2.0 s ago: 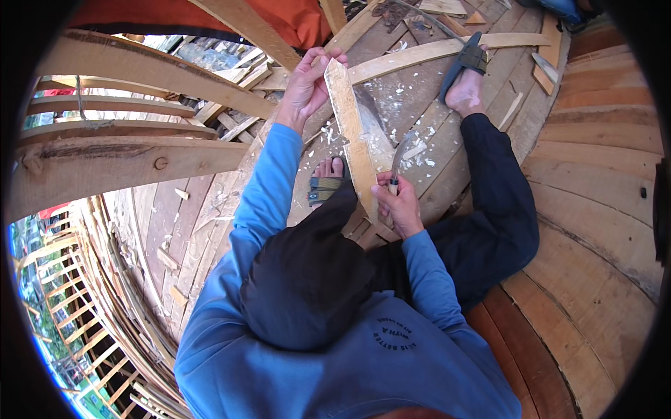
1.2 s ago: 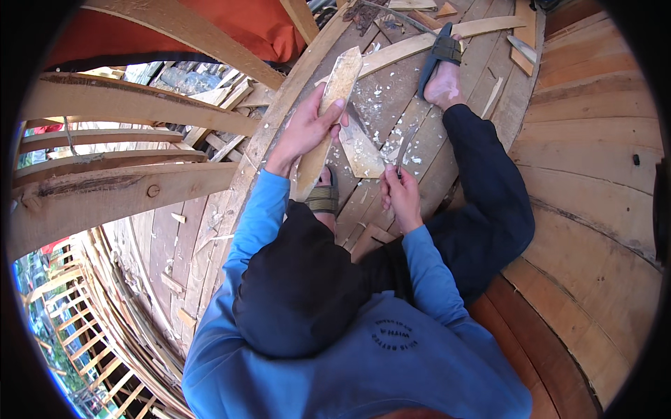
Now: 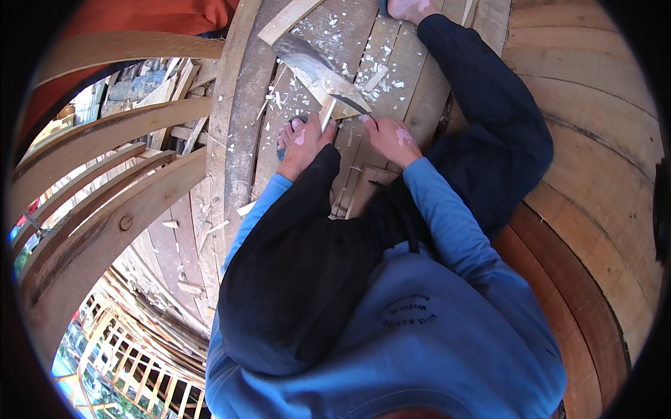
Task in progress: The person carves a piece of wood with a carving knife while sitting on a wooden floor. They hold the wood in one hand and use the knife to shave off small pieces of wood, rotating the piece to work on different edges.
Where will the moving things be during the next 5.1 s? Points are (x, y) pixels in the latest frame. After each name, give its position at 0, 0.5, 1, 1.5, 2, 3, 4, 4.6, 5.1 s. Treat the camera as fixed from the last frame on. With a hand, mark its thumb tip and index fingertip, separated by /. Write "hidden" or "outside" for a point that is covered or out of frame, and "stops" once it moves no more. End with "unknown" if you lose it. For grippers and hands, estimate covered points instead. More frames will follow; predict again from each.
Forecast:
right hand: (365, 117)/(378, 134) (365, 122)/(379, 138) (361, 118)/(374, 131) (357, 119)/(366, 122) (362, 128)/(365, 121) (362, 130)/(365, 128) (362, 122)/(362, 116) (371, 106)/(385, 137) (359, 113)/(376, 132)

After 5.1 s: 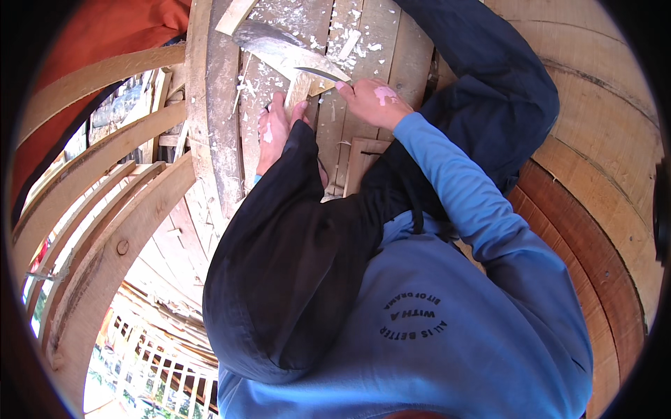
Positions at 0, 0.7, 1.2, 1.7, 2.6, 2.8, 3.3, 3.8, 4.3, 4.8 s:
flat pointed wooden slat: (298, 92) (286, 95) (292, 93) (280, 97) (290, 104) (292, 101) (281, 100) (299, 114) (295, 118) (323, 130)
curved carving knife: (324, 74) (312, 80) (314, 79) (296, 82) (311, 88) (311, 86) (299, 83) (311, 70) (316, 101) (331, 63)
left hand: (301, 108)/(287, 104) (297, 107)/(288, 108) (300, 103)/(289, 105) (296, 110)/(285, 109) (298, 106)/(296, 106) (299, 110)/(295, 107) (291, 108)/(287, 109) (310, 123)/(308, 124) (315, 130)/(309, 120) (329, 142)/(326, 139)
right hand: (337, 84)/(360, 101) (330, 91)/(350, 106) (332, 91)/(346, 101) (315, 93)/(327, 100) (331, 95)/(362, 113) (331, 95)/(354, 108) (315, 91)/(337, 101) (330, 77)/(363, 95) (337, 108)/(366, 123) (344, 66)/(365, 86)

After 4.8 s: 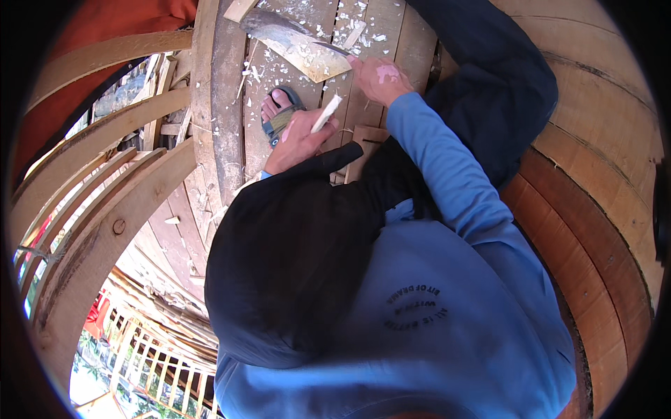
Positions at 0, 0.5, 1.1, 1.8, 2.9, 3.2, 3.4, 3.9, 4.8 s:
flat pointed wooden slat: (326, 114) (300, 99) (293, 95) (277, 87) (287, 92) (288, 94) (289, 94) (294, 87) (286, 92)
curved carving knife: (335, 49) (320, 48) (317, 76) (290, 70) (306, 73) (307, 75) (311, 76) (324, 41) (309, 81)
left hand: (332, 126)/(328, 123) (306, 103)/(300, 106) (305, 96)/(299, 98) (285, 89)/(274, 98) (295, 98)/(293, 98) (296, 99)/(294, 102) (294, 98)/(293, 100) (301, 92)/(291, 93) (301, 102)/(289, 99)
right hand: (348, 52)/(368, 74) (339, 59)/(362, 78) (335, 85)/(361, 99) (307, 79)/(327, 89) (325, 82)/(352, 100) (326, 85)/(354, 104) (329, 85)/(356, 103) (333, 48)/(355, 65) (330, 89)/(358, 107)

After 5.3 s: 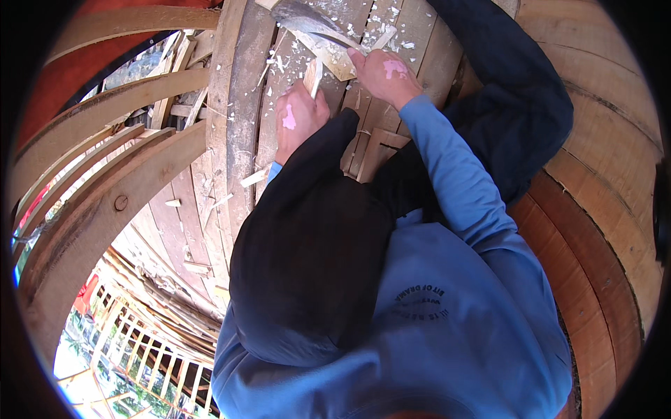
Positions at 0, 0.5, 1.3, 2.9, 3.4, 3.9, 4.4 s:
flat pointed wooden slat: (313, 79) (312, 75) (298, 72) (306, 80) (303, 79) (311, 88) (313, 90)
curved carving knife: (338, 42) (339, 69) (328, 72) (333, 76) (329, 72) (336, 34) (338, 83)
left hand: (320, 97)/(308, 100) (320, 88)/(313, 95) (309, 80)/(298, 92) (321, 94)/(305, 94) (311, 92)/(299, 97) (317, 101)/(305, 99) (317, 101)/(306, 98)
right hand: (351, 50)/(373, 72) (358, 78)/(378, 96) (346, 86)/(370, 107) (353, 87)/(377, 107) (346, 84)/(366, 104) (349, 43)/(374, 73) (357, 92)/(381, 114)

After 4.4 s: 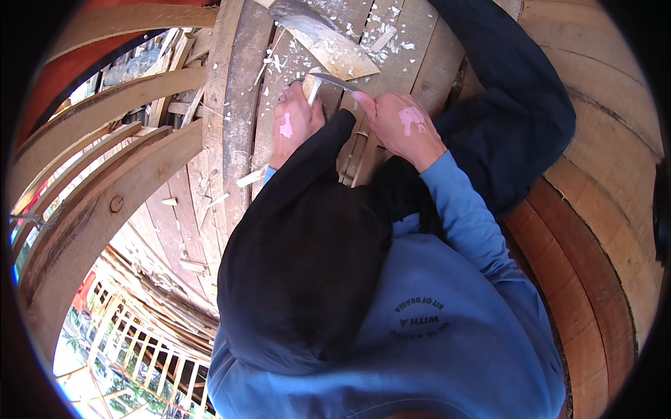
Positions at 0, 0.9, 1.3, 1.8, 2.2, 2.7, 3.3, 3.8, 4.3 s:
flat pointed wooden slat: (312, 89) (311, 97) (312, 102) (312, 102) (299, 97) (312, 104) (306, 95) (304, 100) (300, 104)
curved carving knife: (339, 83) (354, 16) (341, 87) (338, 92) (323, 81) (364, 25) (343, 66) (344, 73) (328, 92)
right hand: (358, 93)/(382, 116) (369, 32)/(395, 61) (361, 98)/(381, 116) (358, 106)/(382, 124) (343, 87)/(369, 104) (377, 41)/(400, 71) (363, 82)/(379, 101) (364, 88)/(387, 108) (348, 106)/(378, 118)

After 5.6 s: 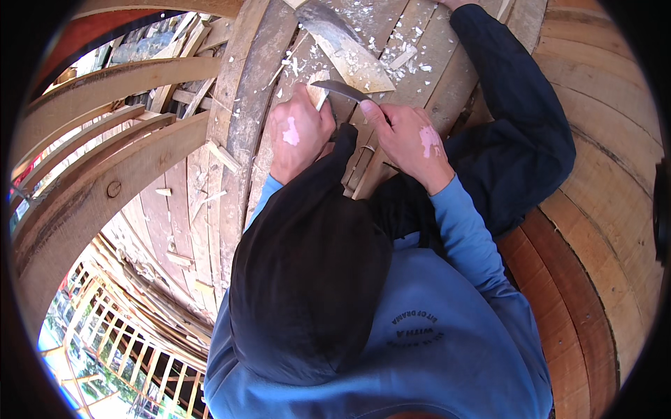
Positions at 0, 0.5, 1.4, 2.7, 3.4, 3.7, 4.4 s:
flat pointed wooden slat: (318, 91) (318, 89) (316, 87) (311, 89) (307, 84) (322, 87) (311, 104)
curved carving knife: (344, 90) (348, 93) (350, 91) (336, 79) (335, 87) (354, 53) (424, 73)
left hand: (322, 98)/(308, 99) (325, 101)/(311, 105) (325, 96)/(315, 102) (322, 97)/(311, 105) (319, 98)/(307, 107) (330, 96)/(319, 101) (324, 87)/(322, 87)
right hand: (364, 102)/(384, 128) (365, 110)/(383, 132) (369, 104)/(392, 128) (353, 90)/(374, 114) (353, 101)/(373, 123) (368, 70)/(383, 96) (423, 82)/(424, 114)

